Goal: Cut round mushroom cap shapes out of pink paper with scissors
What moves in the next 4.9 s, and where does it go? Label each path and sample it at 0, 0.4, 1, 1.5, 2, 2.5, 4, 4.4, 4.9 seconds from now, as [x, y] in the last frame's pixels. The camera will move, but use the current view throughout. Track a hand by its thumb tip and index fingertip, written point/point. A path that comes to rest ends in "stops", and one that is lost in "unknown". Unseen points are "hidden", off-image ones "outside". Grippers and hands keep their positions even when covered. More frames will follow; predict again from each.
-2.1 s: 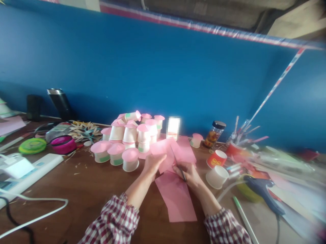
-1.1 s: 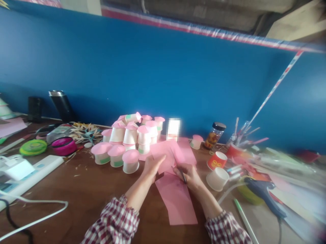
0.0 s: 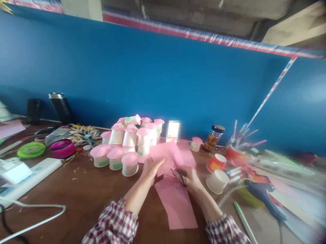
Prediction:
right hand: [173, 173]/[177, 178] [173, 173]/[176, 178] [173, 173]/[175, 177] [173, 173]/[175, 177] [174, 171]/[174, 174] [173, 170]/[173, 173] [170, 170]/[170, 172] stops

